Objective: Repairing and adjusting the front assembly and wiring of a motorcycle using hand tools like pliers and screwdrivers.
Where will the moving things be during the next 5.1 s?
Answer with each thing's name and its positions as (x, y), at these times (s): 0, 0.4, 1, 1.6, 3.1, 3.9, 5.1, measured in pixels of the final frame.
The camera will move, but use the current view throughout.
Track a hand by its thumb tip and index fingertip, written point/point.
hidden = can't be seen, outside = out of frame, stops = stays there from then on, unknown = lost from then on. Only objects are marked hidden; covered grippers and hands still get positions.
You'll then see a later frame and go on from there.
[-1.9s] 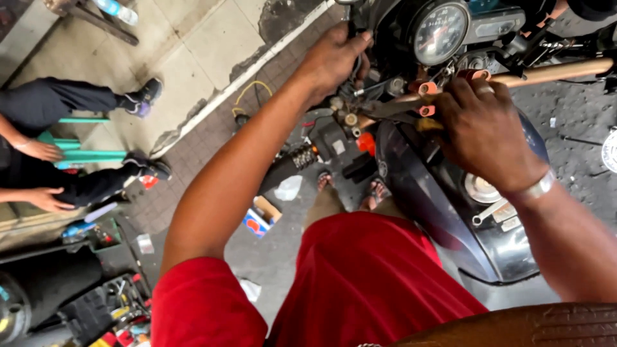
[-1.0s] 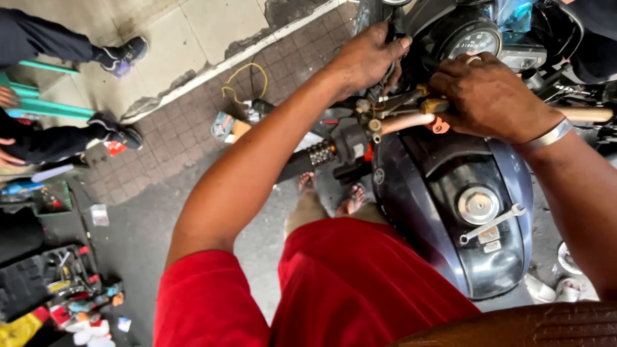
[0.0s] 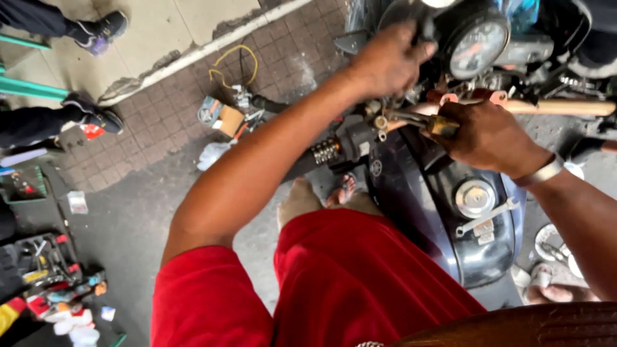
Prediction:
black rear-view mirror with wires on its stem: (427, 17) (323, 9) (395, 10) (302, 0) (299, 43) (274, 39) (114, 224)
yellow-handled cutting pliers: (426, 121) (443, 137) (438, 120) (438, 126) (352, 222) (359, 218) (352, 254)
left hand: (432, 48)/(421, 54) (355, 34)/(353, 50) (407, 31)/(399, 42) (355, 61)/(351, 67) (319, 84)/(321, 104) (303, 109)/(302, 133) (200, 213)/(227, 202)
right hand: (436, 138)/(429, 117) (445, 150)/(467, 139) (448, 132)/(451, 101) (444, 145)/(453, 121) (337, 218)/(329, 222) (340, 216)/(335, 223) (334, 246)/(331, 261)

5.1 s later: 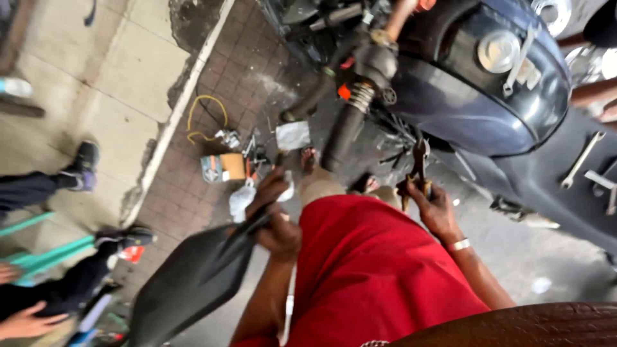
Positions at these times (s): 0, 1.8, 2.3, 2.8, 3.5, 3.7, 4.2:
black rear-view mirror with wires on its stem: (205, 267) (304, 240) (306, 191) (301, 164) (258, 231) (237, 257) (203, 316)
yellow-handled cutting pliers: (419, 173) hidden hidden hidden (395, 264) (376, 260) (317, 302)
left hand: (271, 208)/(285, 187) (302, 252)/(297, 248) (305, 205)/(302, 200) (299, 183)/(297, 181) (275, 254)/(276, 251) (260, 269)/(261, 265) (229, 312)/(231, 309)
right hand: (398, 178)/(404, 194) (349, 248)/(349, 262) unknown

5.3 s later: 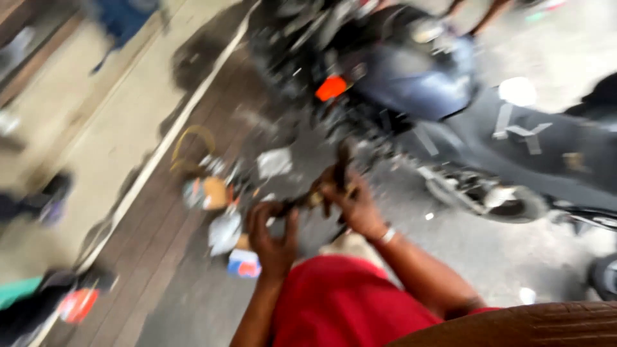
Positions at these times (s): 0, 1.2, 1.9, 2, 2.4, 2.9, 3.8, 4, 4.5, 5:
black rear-view mirror with wires on its stem: (284, 208) (302, 225) (255, 247) (264, 243) (274, 226) (302, 234) (308, 246) (303, 252) (332, 270) (331, 257)
yellow-handled cutting pliers: (342, 172) (336, 190) (318, 209) (310, 209) (285, 232) (299, 223) (339, 199) (339, 206) (353, 181) (341, 176)
left hand: (293, 214)/(281, 212) (293, 241)/(291, 228) (238, 237)/(244, 216) (241, 232)/(249, 210) (252, 225)/(261, 206) (256, 216)/(251, 214) (274, 188)/(286, 189) (287, 191)/(300, 193) (307, 181)/(311, 184) (305, 178)/(302, 171)
right hand: (319, 190)/(318, 188) (310, 215)/(319, 203) (290, 218)/(299, 217) (280, 227)/(303, 224) (267, 240)/(279, 214) (284, 239)/(290, 214) (308, 217)/(315, 210) (318, 221)/(322, 212) (335, 201)/(320, 185) (322, 198)/(317, 198)

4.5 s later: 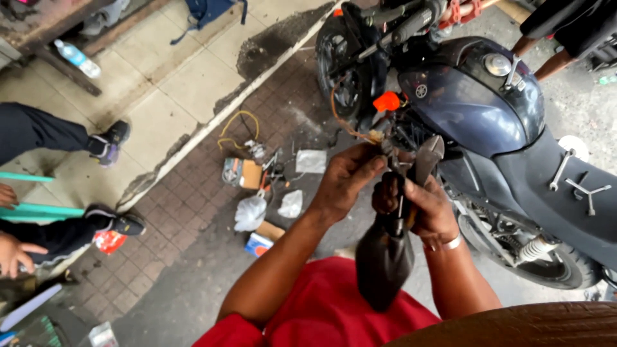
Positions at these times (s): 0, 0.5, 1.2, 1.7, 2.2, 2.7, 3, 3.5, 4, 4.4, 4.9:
black rear-view mirror with wires on its stem: (386, 247) (379, 241) (406, 225) (473, 205) (516, 214) (516, 205) (515, 198) (519, 196) (508, 196) (504, 191) (513, 193)
yellow-handled cutting pliers: (422, 173) (404, 172) (434, 173) (489, 163) (576, 146) (571, 130) (555, 131) (554, 139) (518, 176) (512, 171) (550, 168)
left hand: (388, 158)/(390, 163) (377, 161)/(374, 155) (421, 160)/(415, 129) (475, 142)/(472, 139) (521, 140)/(509, 125) (525, 138)/(512, 130) (519, 138)/(512, 127) (513, 139)/(506, 130) (498, 133)/(496, 124) (494, 133)/(496, 130) (509, 134)/(510, 141)
right hand: (401, 188)/(388, 171) (381, 187)/(374, 187) (404, 183)/(399, 181) (473, 168)/(460, 168) (565, 151)/(539, 121) (551, 126)/(540, 128) (535, 127)/(529, 118) (541, 130)/(528, 126) (511, 177)/(493, 157) (508, 183)/(511, 182) (552, 182)/(533, 188)

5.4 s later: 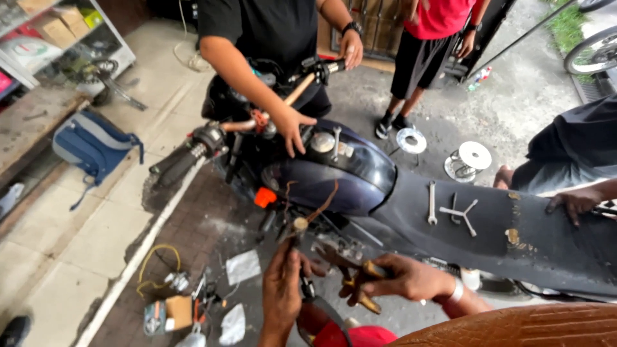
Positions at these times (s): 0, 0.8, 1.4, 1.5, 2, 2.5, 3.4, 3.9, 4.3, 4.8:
black rear-view mirror with wires on its stem: (316, 311) (286, 322) (290, 257) (289, 259) (281, 338) (296, 339) (303, 306) (314, 321) (307, 305) (278, 333)
yellow-handled cutting pliers: (353, 272) (353, 261) (361, 258) (364, 258) (345, 269) (328, 241) (310, 215) (309, 217) (301, 220) (281, 241)
left hand: (293, 252)/(304, 248) (285, 260)/(284, 235) (287, 266)/(283, 242) (287, 269)/(283, 244) (282, 273)/(279, 250) (267, 265)/(270, 242) (291, 276)/(277, 255) (290, 281)/(280, 255) (288, 278)/(278, 255) (264, 297)/(259, 271)
right hand: (363, 289)/(353, 293) (370, 273)/(363, 285) (385, 271)/(370, 274) (374, 270)/(378, 277) (349, 288)/(357, 293) (318, 271)/(319, 261) (303, 251)/(305, 244) (298, 253)/(308, 253) (300, 256)/(296, 235) (269, 274)/(275, 270)

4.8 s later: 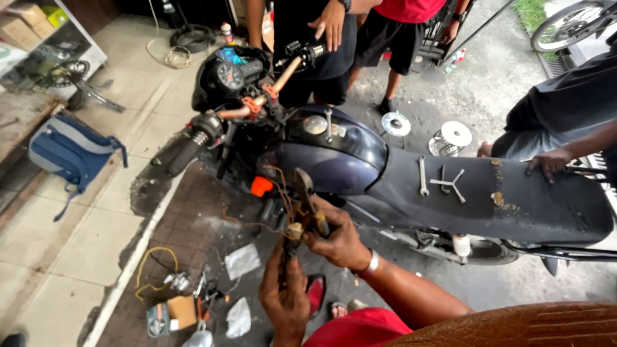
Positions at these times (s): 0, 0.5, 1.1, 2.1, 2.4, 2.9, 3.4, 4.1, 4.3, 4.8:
black rear-view mirror with wires on its stem: (311, 289) (269, 318) outside outside (258, 331) (275, 286) (360, 227) (401, 193) (405, 211) (381, 250)
yellow-handled cutting pliers: (308, 204) (267, 215) (245, 236) (266, 236) (299, 245) (445, 227) hidden hidden hidden hidden
left hand: (293, 262)/(284, 239) (250, 271)/(251, 248) (215, 289)/(225, 293) (208, 280)/(228, 272) (219, 274)/(236, 263) (237, 259)/(244, 252) (339, 206)/(340, 205) (394, 168)/(387, 163) (365, 179)/(352, 170) (321, 195)/(323, 193)
right hand: (301, 233)/(304, 232) (264, 246)/(266, 227) (220, 273)/(227, 273) (253, 273)/(254, 266) (302, 268)/(299, 267) (440, 227)/(447, 231) (478, 151)/(484, 147) (388, 186)/(394, 196) (385, 177)/(386, 205) (349, 191)/(341, 217)

